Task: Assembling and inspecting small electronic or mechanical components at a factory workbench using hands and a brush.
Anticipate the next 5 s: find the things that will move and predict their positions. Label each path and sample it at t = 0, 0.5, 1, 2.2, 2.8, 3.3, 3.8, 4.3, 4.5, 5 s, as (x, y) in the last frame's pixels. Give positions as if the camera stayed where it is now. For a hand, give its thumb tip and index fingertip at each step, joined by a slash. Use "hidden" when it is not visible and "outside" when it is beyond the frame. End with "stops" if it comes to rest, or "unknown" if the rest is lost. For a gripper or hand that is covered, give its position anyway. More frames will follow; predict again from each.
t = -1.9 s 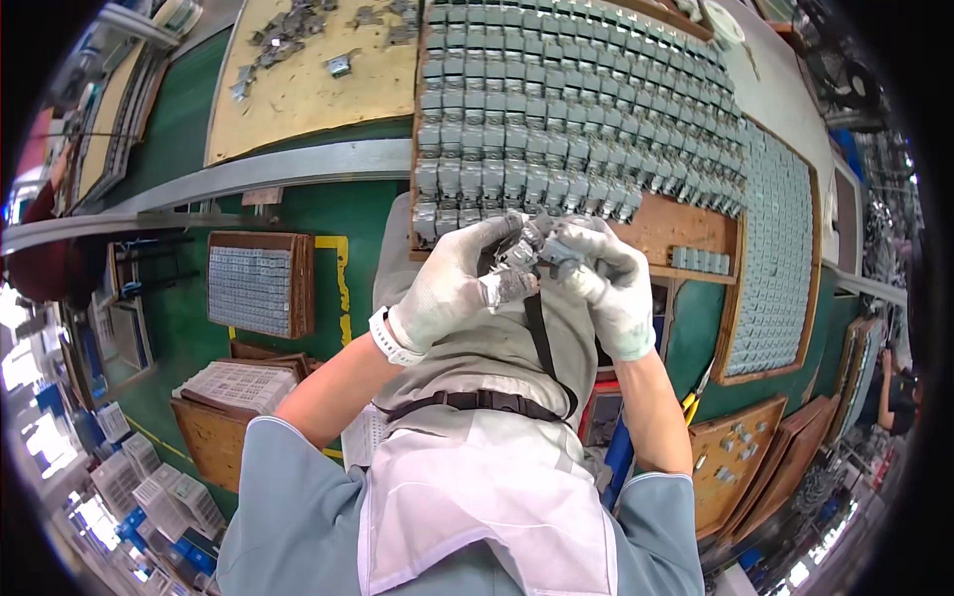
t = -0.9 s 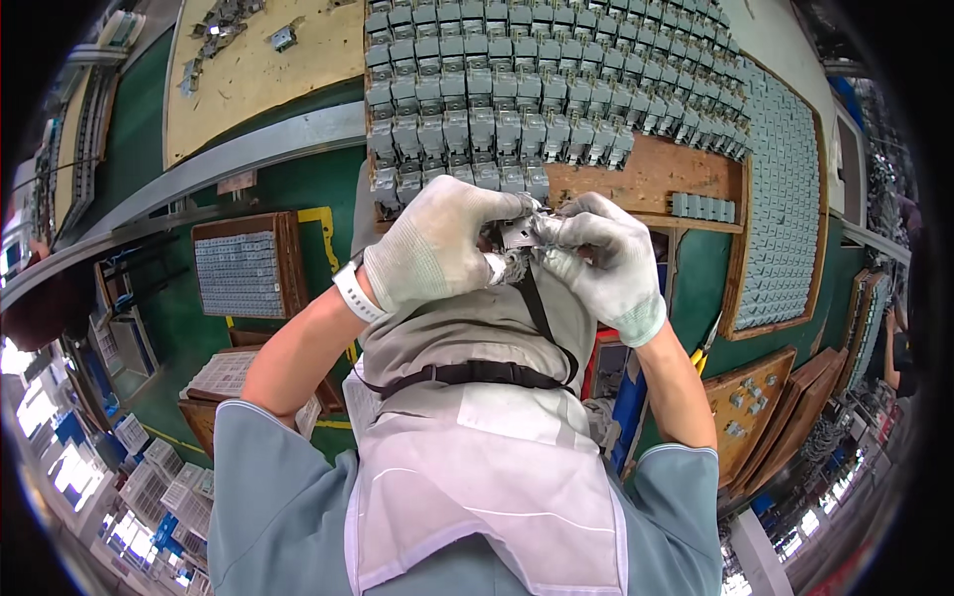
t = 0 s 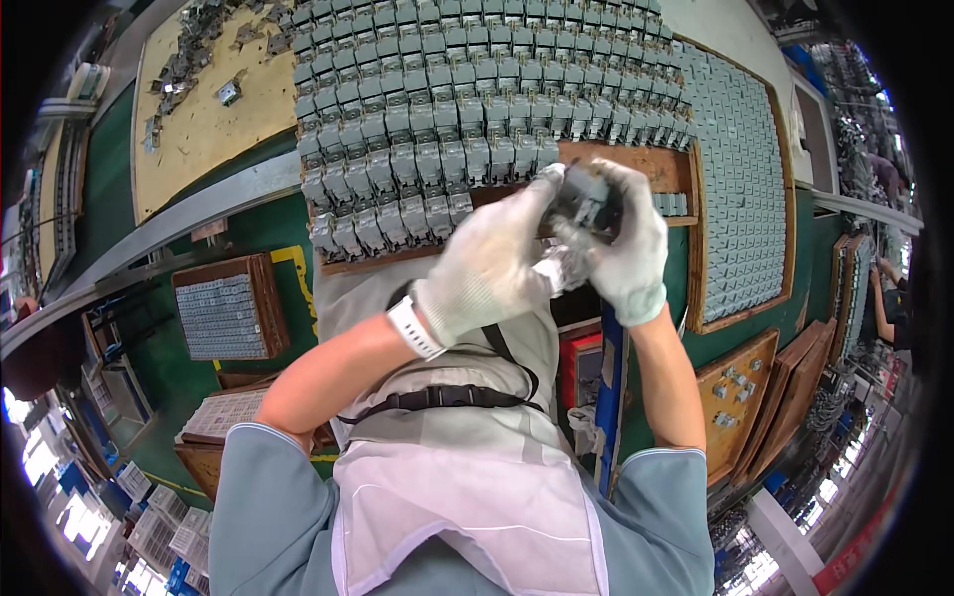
metal bracket: (228, 92) (228, 92) (245, 108) (464, 233) (515, 249) (592, 202) hidden hidden hidden hidden
grey switch block: (657, 204) (657, 204) (628, 195) (494, 222) (541, 242) (605, 185) hidden hidden hidden hidden
grey switch block: (666, 204) (666, 204) (666, 204) (666, 204) (666, 204) (666, 204) hidden hidden hidden (629, 174)
left hand: (572, 257)/(553, 182) (228, 102)/(215, 79) (241, 116)/(259, 96) (451, 246)/(472, 201) (490, 267)/(545, 212) (585, 222)/(580, 169) (381, 110)/(394, 58) (275, 90)/(278, 54) (282, 90)/(263, 64) (258, 126)/(255, 101)
right hand: (562, 220)/(595, 163) (635, 204)/(629, 161) (635, 211)/(618, 192) (498, 249)/(492, 217) (524, 281)/(546, 203) (586, 234)/(611, 162) (602, 194)/(607, 136) (659, 227)/(648, 211) (664, 219)/(646, 202) (632, 202)/(614, 188)

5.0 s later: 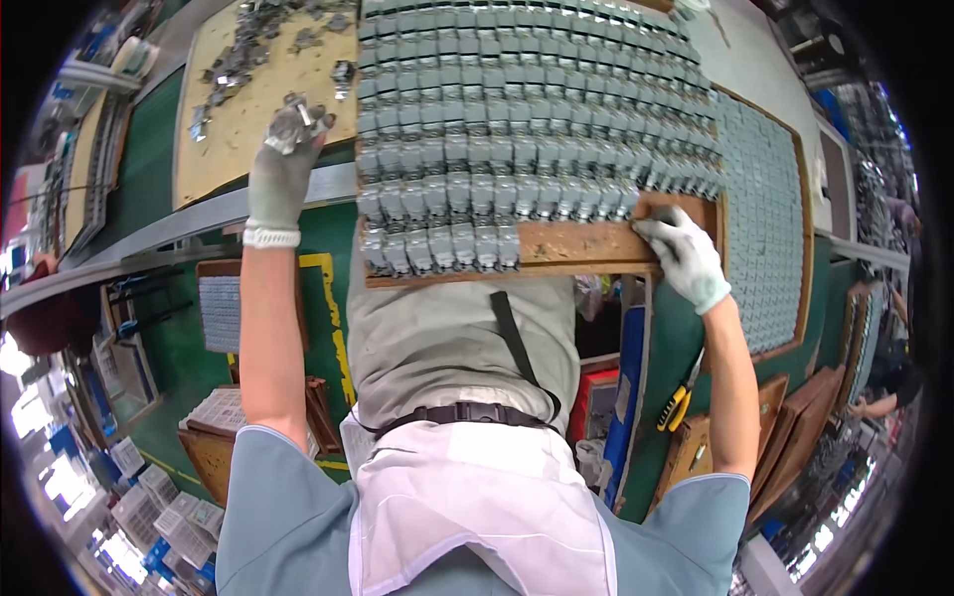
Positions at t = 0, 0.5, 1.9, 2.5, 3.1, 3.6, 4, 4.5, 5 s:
metal bracket: (303, 116) (468, 260) (516, 288) (530, 307) (638, 294) (731, 335) (708, 346) (656, 212) hidden
grey switch block: (660, 218) (643, 235) (542, 280) (557, 306) (652, 280) (745, 324) (726, 348) (659, 200) hidden
left hand: (313, 132)/(312, 107) (473, 291)/(486, 224) (507, 307)/(521, 273) (512, 319)/(553, 288) (641, 318)/(638, 260) (632, 348)/(639, 293) (574, 337)/(596, 302) (565, 357)/(599, 329) (344, 83)/(343, 57)
right hand: (661, 245)/(645, 230) (634, 256)/(640, 235) (539, 305)/(545, 281) (540, 341)/(565, 276) (619, 302)/(664, 261) (707, 312)/(744, 299) (688, 364)/(729, 315) (653, 230)/(667, 187) (687, 262)/(676, 241)

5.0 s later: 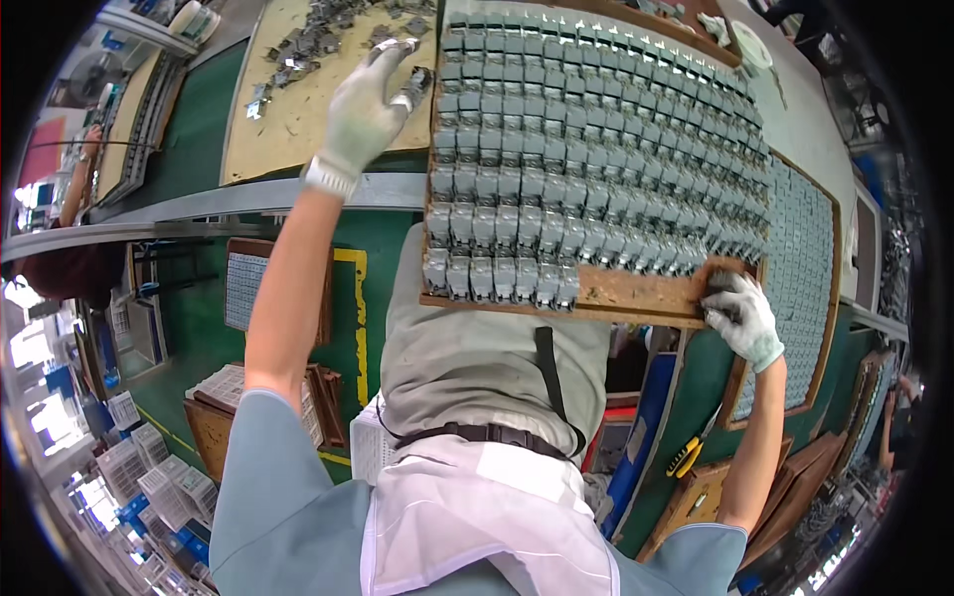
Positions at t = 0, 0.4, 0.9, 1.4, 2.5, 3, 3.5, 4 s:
metal bracket: (420, 79) (390, 79) (381, 99) (577, 290) (578, 310) (573, 320) (677, 315) hidden
grey switch block: hidden hidden (709, 290) (627, 295) (606, 302) (596, 325) (685, 317) hidden
left hand: (425, 90)/(426, 63) (393, 74)/(394, 69) (388, 98)/(376, 78) (585, 320)/(596, 271) (574, 336)/(586, 294) (551, 328)/(579, 305) (639, 345)/(645, 321) (634, 208)/(611, 187)
right hand: (720, 318)/(713, 296) (725, 307)/(717, 286) (708, 304)/(705, 285) (636, 321)/(630, 270) (596, 336)/(607, 306) (585, 347)/(602, 324) (666, 321)/(674, 287) (416, 359)/(399, 320)

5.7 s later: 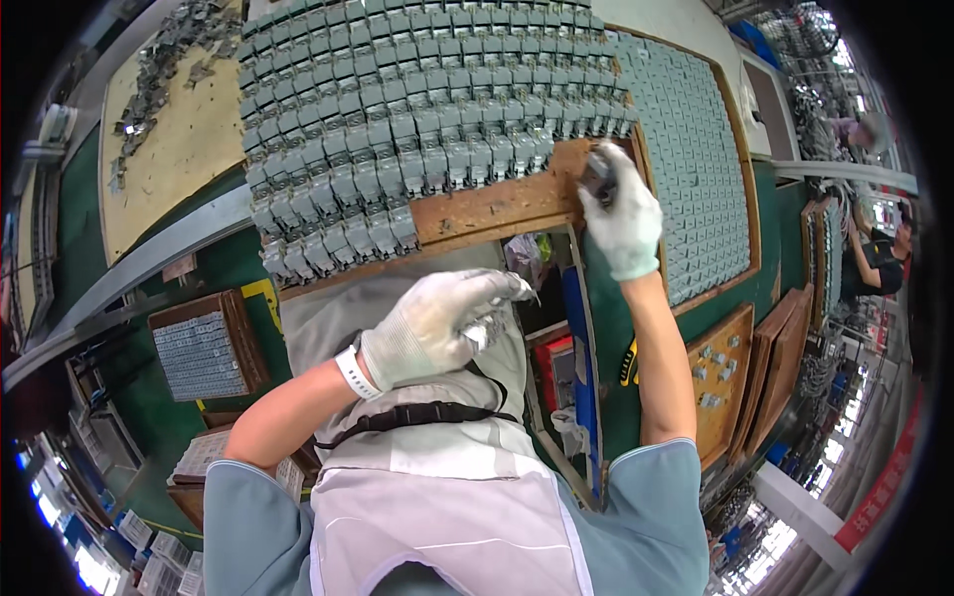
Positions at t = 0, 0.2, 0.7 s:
metal bracket: (599, 182) (553, 154) hidden
grey switch block: (599, 164) (554, 138) hidden
left hand: (492, 324)/(519, 289) (473, 333)/(496, 284) (208, 81)/(191, 55)
right hand: (588, 186)/(607, 141) (552, 168)/(556, 117) (623, 194)/(610, 186)

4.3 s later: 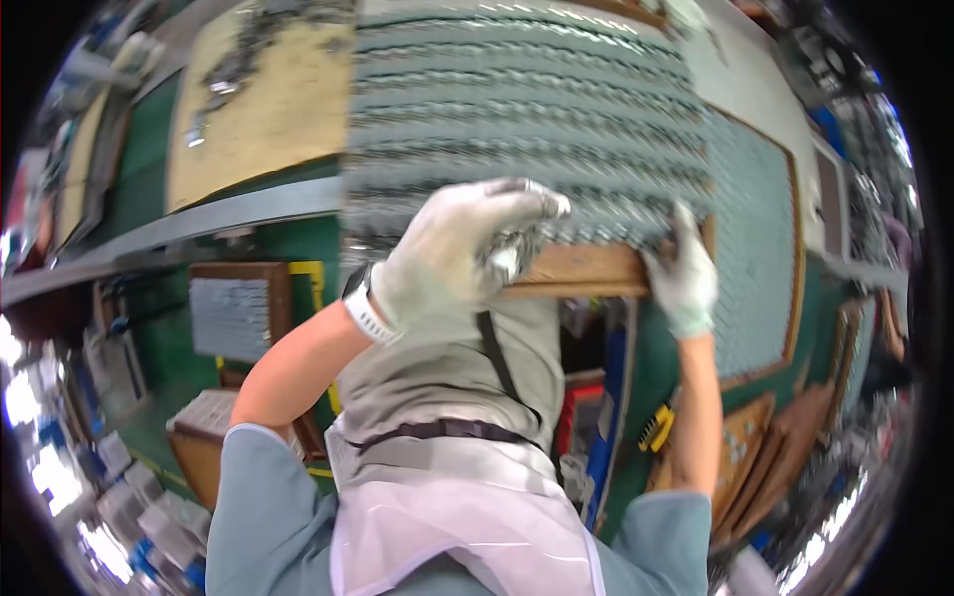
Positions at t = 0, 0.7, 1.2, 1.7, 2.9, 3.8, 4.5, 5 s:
pile of metal brackets: (243, 52) (250, 51) (232, 102) (224, 106) stops
metal bracket: hidden hidden hidden hidden (429, 215) (513, 277) (622, 273) hidden
grey switch block: hidden hidden hidden hidden (681, 257) (542, 272) (636, 258) hidden
left hand: (501, 230)/(540, 195) outside (254, 93)/(271, 59) (334, 115)/(312, 88) (437, 264)/(457, 193) (496, 296)/(525, 262) (623, 298)/(621, 256) (541, 286)/(579, 250)
right hand: (655, 252)/(672, 203) (700, 297)/(687, 290) (697, 281)/(688, 274) (684, 267)/(675, 251) (660, 268)/(667, 242) (531, 302)/(541, 268) (597, 276)/(645, 240) (694, 258)/(714, 217)

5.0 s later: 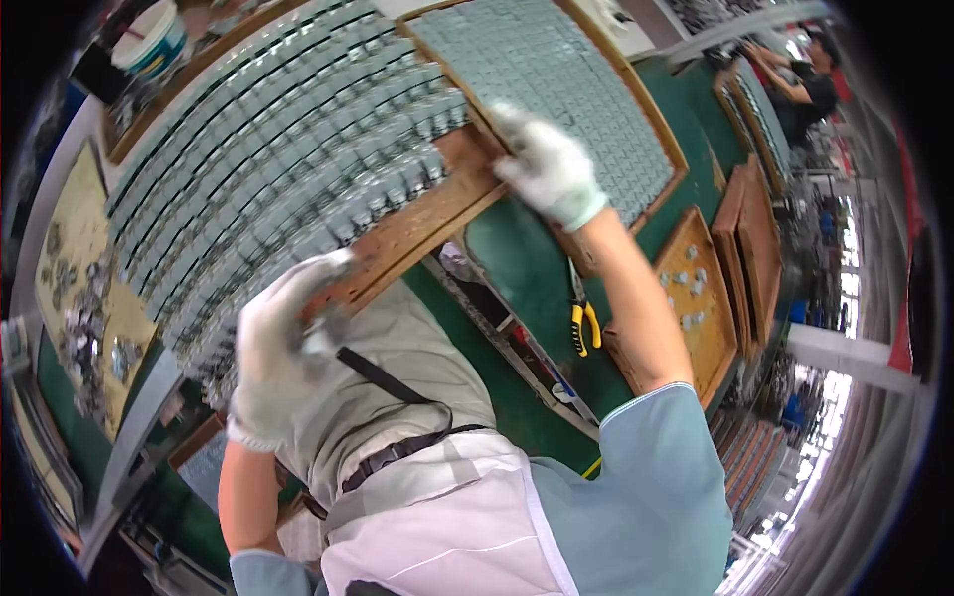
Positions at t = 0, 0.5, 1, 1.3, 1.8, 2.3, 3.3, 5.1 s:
metal bracket: hidden hidden (139, 305) (158, 291) (234, 292) (321, 299) (361, 318) hidden
grey switch block: hidden hidden hidden (594, 94) (350, 262) (324, 282) (373, 304) hidden
metal bracket: (128, 265) (128, 265) (128, 265) (128, 265) (128, 265) (128, 265) (128, 265) (120, 284)
left hand: (332, 316)/(339, 263) (266, 332)/(279, 272) (141, 312)/(139, 291) (158, 297)/(147, 281) (243, 323)/(231, 265) (332, 323)/(307, 265) (357, 331)/(347, 307) (147, 285)/(123, 273)
right hand: (507, 159)/(496, 109) (679, 145)/(678, 141) (690, 110)/(689, 101) (587, 87)/(581, 71) (368, 283)/(348, 220) (345, 315)/(317, 282) (369, 341)/(362, 281) (669, 133)/(667, 121)

